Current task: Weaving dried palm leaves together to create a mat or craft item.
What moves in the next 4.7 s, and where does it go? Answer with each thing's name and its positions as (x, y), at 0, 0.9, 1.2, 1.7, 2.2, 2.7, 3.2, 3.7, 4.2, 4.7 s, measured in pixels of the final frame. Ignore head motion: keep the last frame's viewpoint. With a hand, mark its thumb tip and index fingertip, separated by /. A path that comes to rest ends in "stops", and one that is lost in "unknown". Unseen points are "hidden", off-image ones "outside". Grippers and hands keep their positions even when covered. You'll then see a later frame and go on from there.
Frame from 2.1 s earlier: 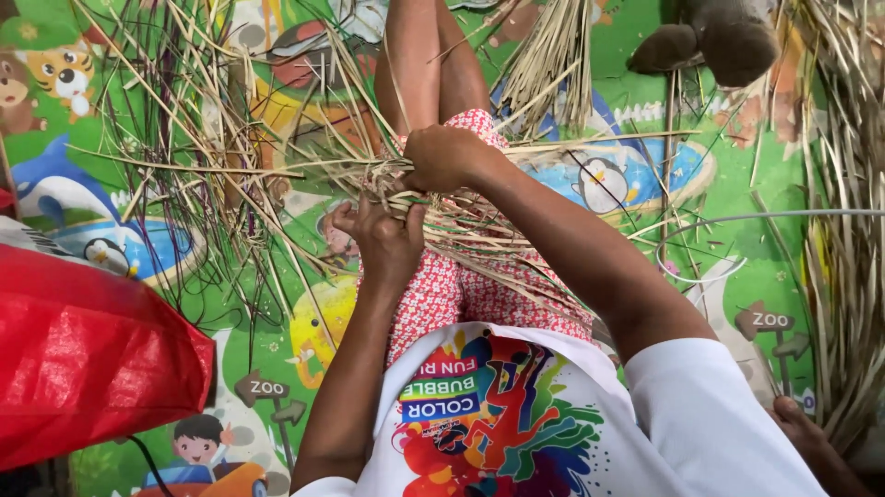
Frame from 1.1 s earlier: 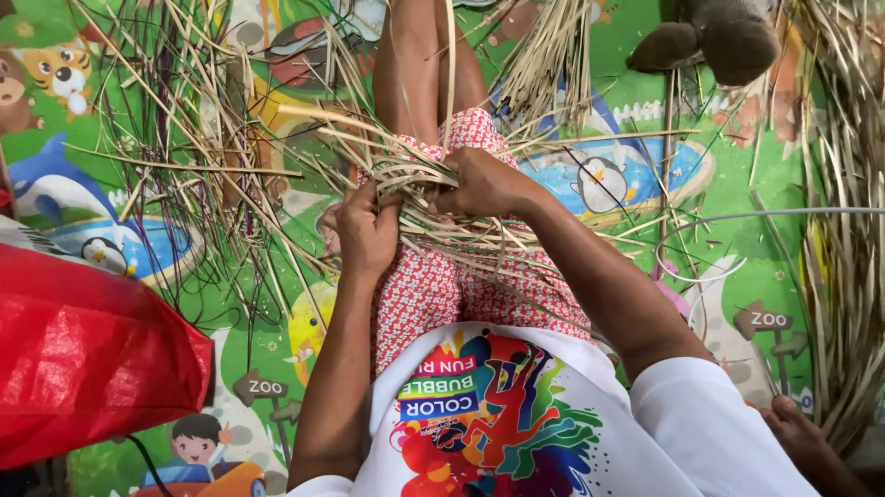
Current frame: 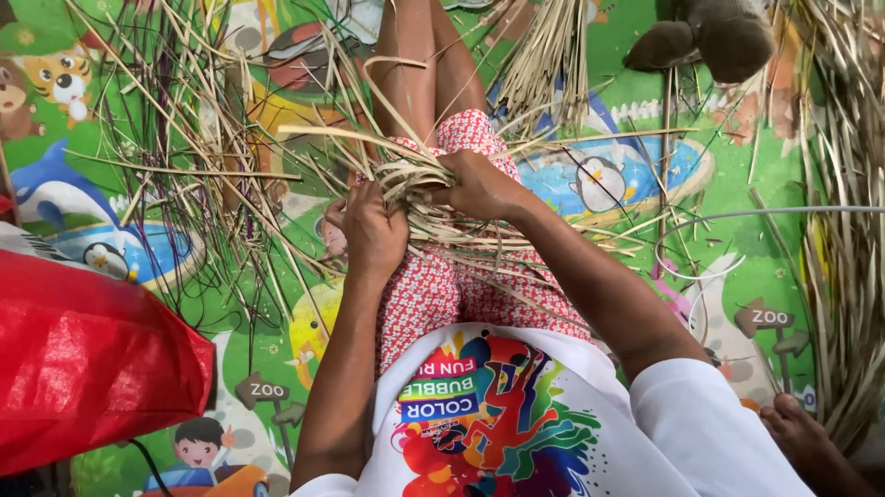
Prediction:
partly woven bundle of dried palm leaf strips: (416, 197) (418, 198) (416, 202) (411, 205) (417, 203) (418, 204) (417, 203) (401, 207) (407, 204) (418, 208)
left hand: (402, 203)/(393, 200) (409, 205)/(400, 203) (403, 209)/(402, 196) (393, 202)/(390, 187) (408, 201)/(394, 188) (407, 198)/(393, 193) (416, 197)/(412, 194) (358, 179)/(354, 177) (343, 213)/(350, 197) (413, 204)/(403, 173)
right hand: (428, 206)/(427, 194) (450, 175)/(434, 167) (451, 193)/(433, 184) (626, 108)/(633, 25) (390, 310)/(389, 257) (396, 295)/(440, 200) (420, 247)/(431, 194) (407, 250)/(443, 204) (414, 242)/(444, 199) (423, 237)/(443, 190)

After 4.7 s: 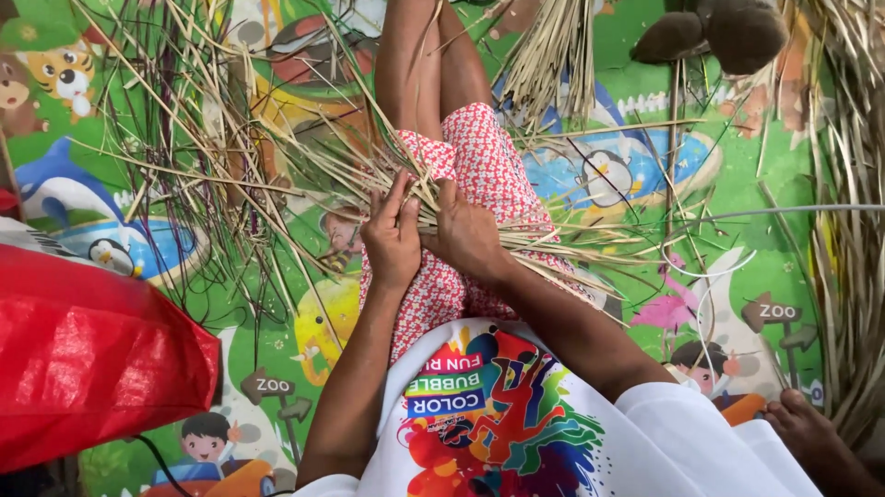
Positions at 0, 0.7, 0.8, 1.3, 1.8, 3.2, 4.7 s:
partly woven bundle of dried palm leaf strips: (420, 204) (428, 205) (425, 203) (426, 201) (424, 208) (408, 220) (400, 212)
left hand: (415, 200)/(405, 169) (417, 197)/(406, 162) (394, 203)/(387, 156) (399, 221)/(400, 210) (405, 216)/(395, 207) (395, 204)/(384, 184) (365, 132)/(384, 136)
right hand: (425, 234)/(445, 187) (416, 242)/(419, 220) (414, 234)/(418, 217) (423, 224)/(420, 207) (423, 246)/(421, 225) (416, 261)/(429, 219) (492, 275)/(489, 244)

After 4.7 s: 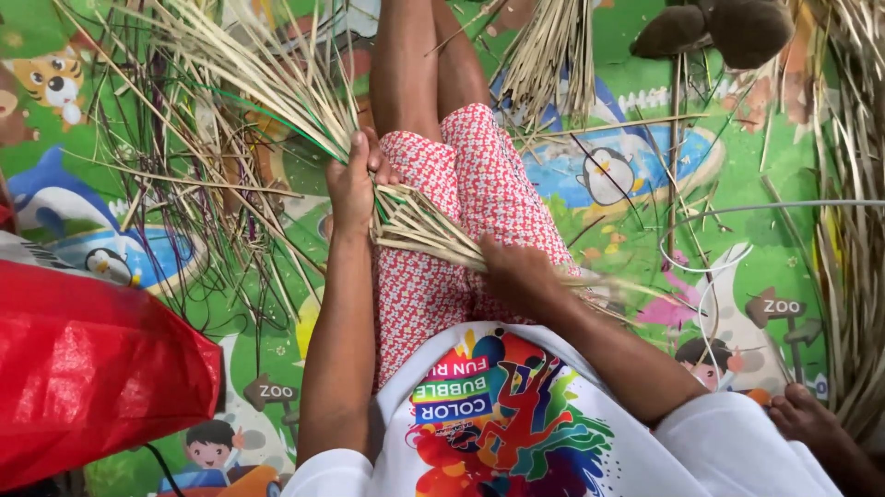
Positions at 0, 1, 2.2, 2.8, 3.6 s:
partly woven bundle of dried palm leaf strips: (394, 213) (400, 217) (405, 267) (419, 246) (427, 203)
left hand: (355, 133)/(375, 136) (361, 135)/(376, 143) (372, 197)/(388, 191) (385, 165)/(397, 182) (317, 54)/(345, 88)
right hand: (490, 272)/(486, 241) (410, 286)/(427, 181) (426, 15)/(418, 9) (474, 79)/(468, 96) (447, 244)/(463, 211)

